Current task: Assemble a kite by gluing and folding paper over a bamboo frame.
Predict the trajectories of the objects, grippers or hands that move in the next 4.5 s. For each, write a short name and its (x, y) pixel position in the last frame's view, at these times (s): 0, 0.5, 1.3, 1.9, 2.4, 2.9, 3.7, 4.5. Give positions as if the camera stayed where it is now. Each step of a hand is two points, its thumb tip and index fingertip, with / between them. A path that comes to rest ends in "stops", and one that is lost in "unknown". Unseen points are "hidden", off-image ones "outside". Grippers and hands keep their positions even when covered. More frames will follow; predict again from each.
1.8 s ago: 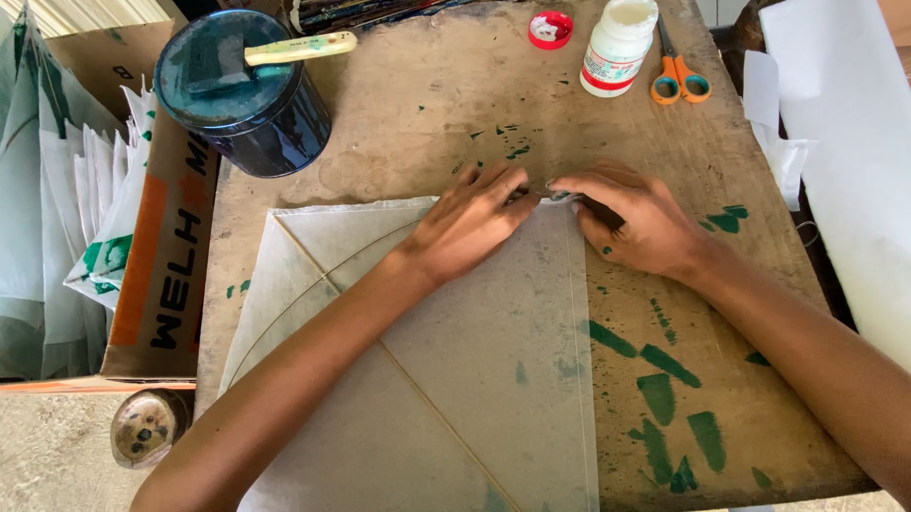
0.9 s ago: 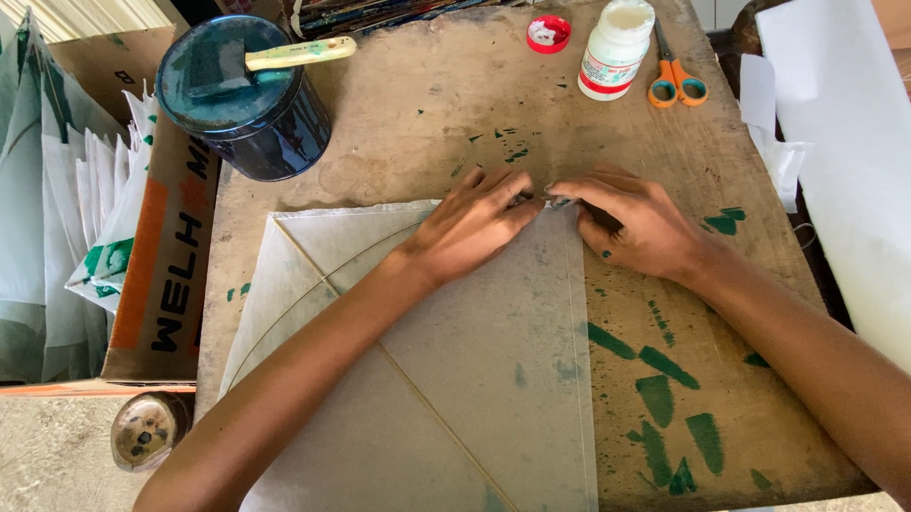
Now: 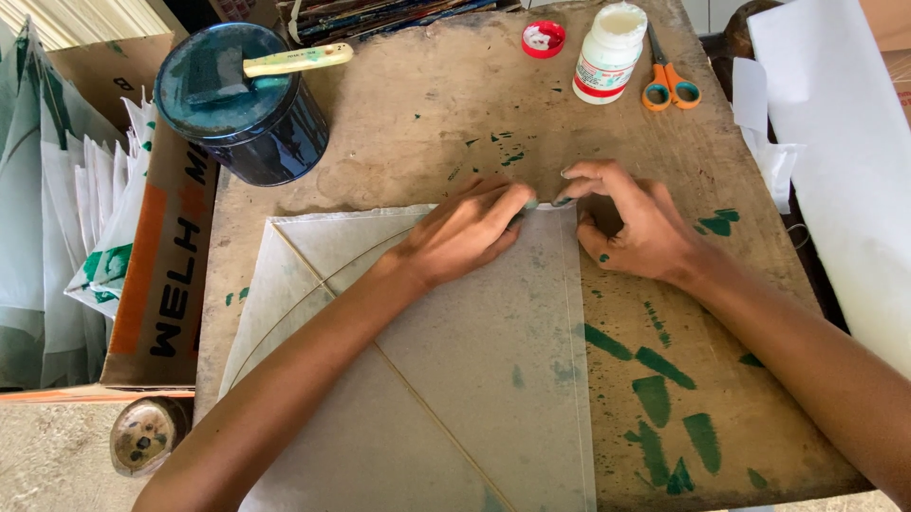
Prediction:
left hand: (517, 217)/(530, 204) (515, 221)/(532, 209) (515, 216)/(532, 212) (509, 218)/(526, 208) (466, 231)/(477, 190) (452, 233)/(471, 193) (428, 233)/(434, 219) (416, 231)/(419, 221)
right hand: (584, 224)/(567, 171) (583, 224)/(568, 166) (591, 219)/(576, 159) (577, 227)/(564, 168) (551, 240)/(549, 175) (503, 224)/(491, 164) (484, 219)/(469, 172) (480, 217)/(463, 175)

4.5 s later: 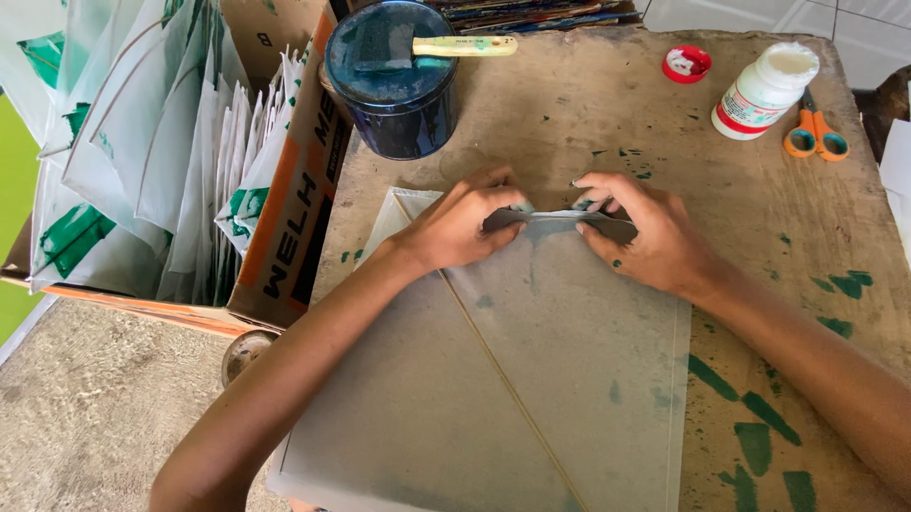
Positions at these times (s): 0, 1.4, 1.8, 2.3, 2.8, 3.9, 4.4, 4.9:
white paper kite with bamboo frame: (497, 363) (503, 364) (506, 364) (510, 365) (514, 364) (526, 366) stops
left hand: (517, 225)/(523, 216) (508, 227)/(501, 207) (484, 244)/(475, 217) (463, 250)/(455, 212) (457, 257)/(450, 207) (453, 265)/(434, 201) (453, 267)/(437, 203) (464, 277)/(463, 210)
right hand: (584, 224)/(579, 180) (562, 220)/(552, 173) (563, 217)/(548, 169) (564, 224)/(536, 174) (567, 231)/(518, 178) (570, 233)/(519, 185) (573, 231)/(526, 180) (576, 229)/(532, 185)

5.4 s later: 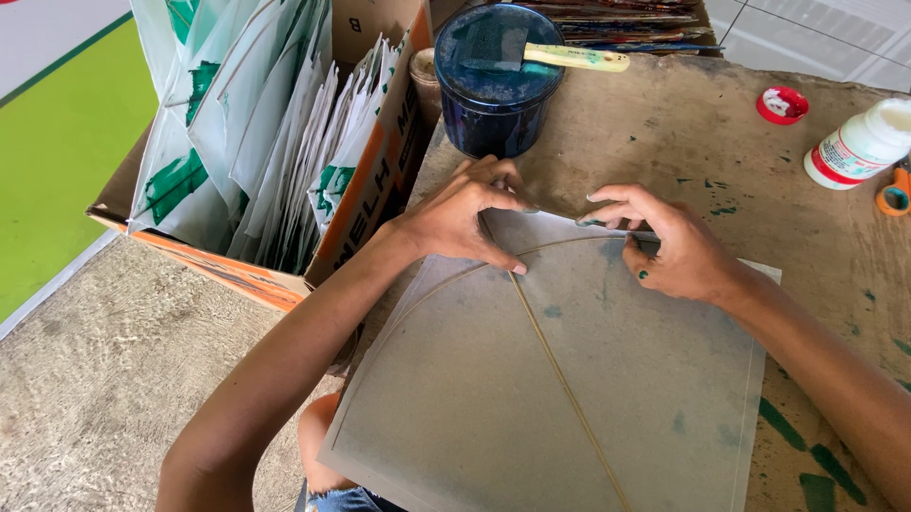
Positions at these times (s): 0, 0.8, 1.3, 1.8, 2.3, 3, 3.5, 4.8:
white paper kite with bamboo frame: (561, 370) (561, 374) (554, 377) (538, 368) (527, 365) (531, 369) (531, 377) (535, 420)
left hand: (521, 273)/(528, 216) (527, 275)/(528, 210) (553, 252)/(547, 234) (575, 234)/(574, 230) (569, 231)/(575, 225) (572, 232)/(574, 225) (571, 234)/(574, 226) (726, 399)/(751, 436)
right hand: (629, 248)/(593, 197) (634, 246)/(610, 190) (711, 269)/(696, 223) (772, 285)/(744, 225) (770, 285)/(761, 224) (759, 266)/(763, 254) (770, 272)/(762, 274) (730, 279)/(783, 232)

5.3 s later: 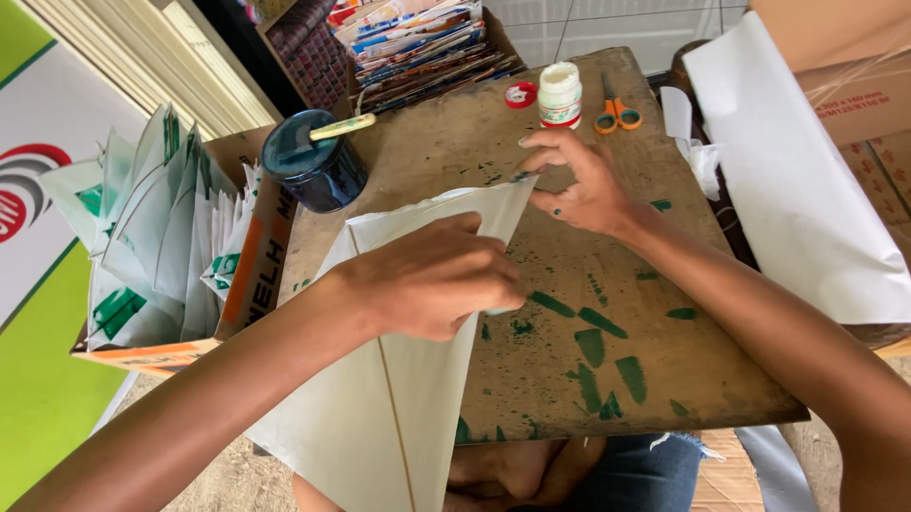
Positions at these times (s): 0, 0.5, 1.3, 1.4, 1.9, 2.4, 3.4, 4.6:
white paper kite with bamboo frame: (390, 353) (385, 336) (312, 216) (297, 206) (290, 119) (353, 92) (379, 58) (449, 70)
left hand: (463, 283)/(484, 315) (435, 290)/(439, 320) (368, 196)/(316, 177) (359, 206)/(348, 183) (393, 71)/(429, 105) (438, 13)/(475, 39) (560, 50)/(618, 62) (384, 191)/(351, 163)
right hand: (516, 194)/(523, 139) (514, 188)/(524, 135) (514, 168)/(537, 107) (513, 167)/(535, 108) (524, 177)/(533, 130) (520, 168)/(522, 117) (538, 190)/(534, 148) (544, 198)/(559, 146)

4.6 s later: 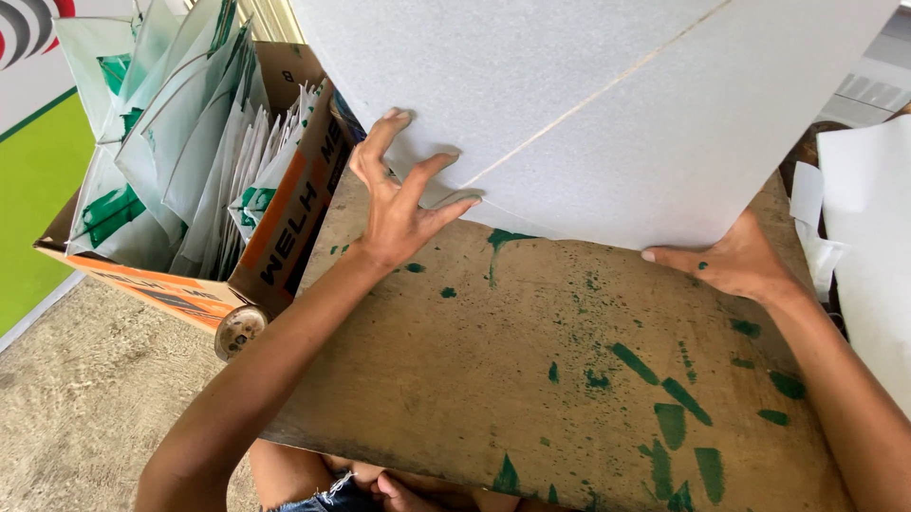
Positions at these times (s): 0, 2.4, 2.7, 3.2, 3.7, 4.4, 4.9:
white paper kite with bamboo frame: (605, 85) (581, 119) (592, 117) (588, 116) (585, 117) (581, 113) (615, 109)
left hand: (483, 199)/(454, 154) (478, 188)/(400, 145) (482, 194)/(407, 149) (472, 199)/(404, 159) (491, 197)/(391, 143) (481, 190)/(431, 146) (497, 187)/(473, 152)

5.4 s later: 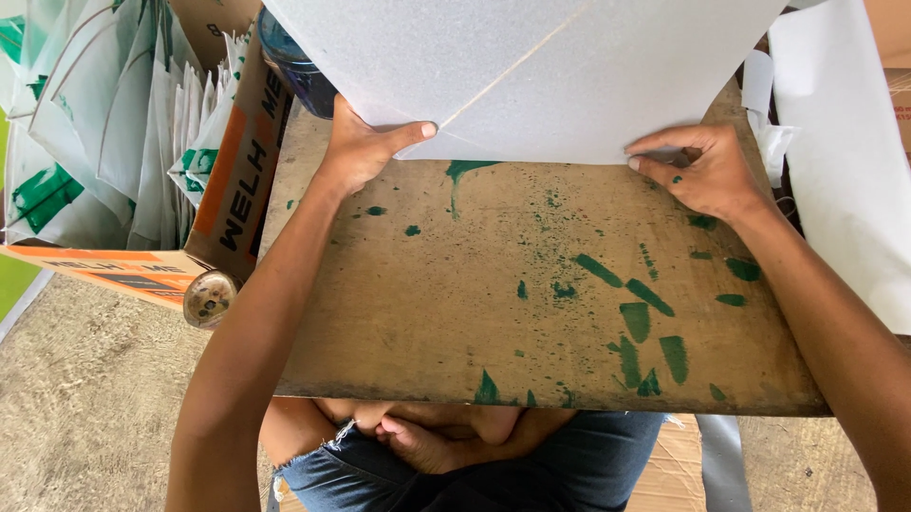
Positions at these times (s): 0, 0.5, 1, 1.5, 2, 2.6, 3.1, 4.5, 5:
white paper kite with bamboo frame: (544, 36) (543, 42) (541, 41) (534, 61) (515, 79) (503, 91) (499, 98) (527, 147) (521, 157)
left hand: (431, 129)/(375, 91) (426, 135)/(374, 107) (424, 146)/(374, 112) (429, 167)/(407, 140) (425, 211)/(413, 183) (439, 228)/(347, 125) (458, 268)/(465, 201) (496, 6)/(493, 15) (485, 30)/(485, 34)
right hand: (628, 165)/(626, 150) (631, 175)/(627, 162) (631, 185)/(629, 170) (641, 213)/(634, 197) (646, 231)/(638, 208) (648, 233)/(641, 174) (642, 236)/(625, 190) outside (531, 8)/outside

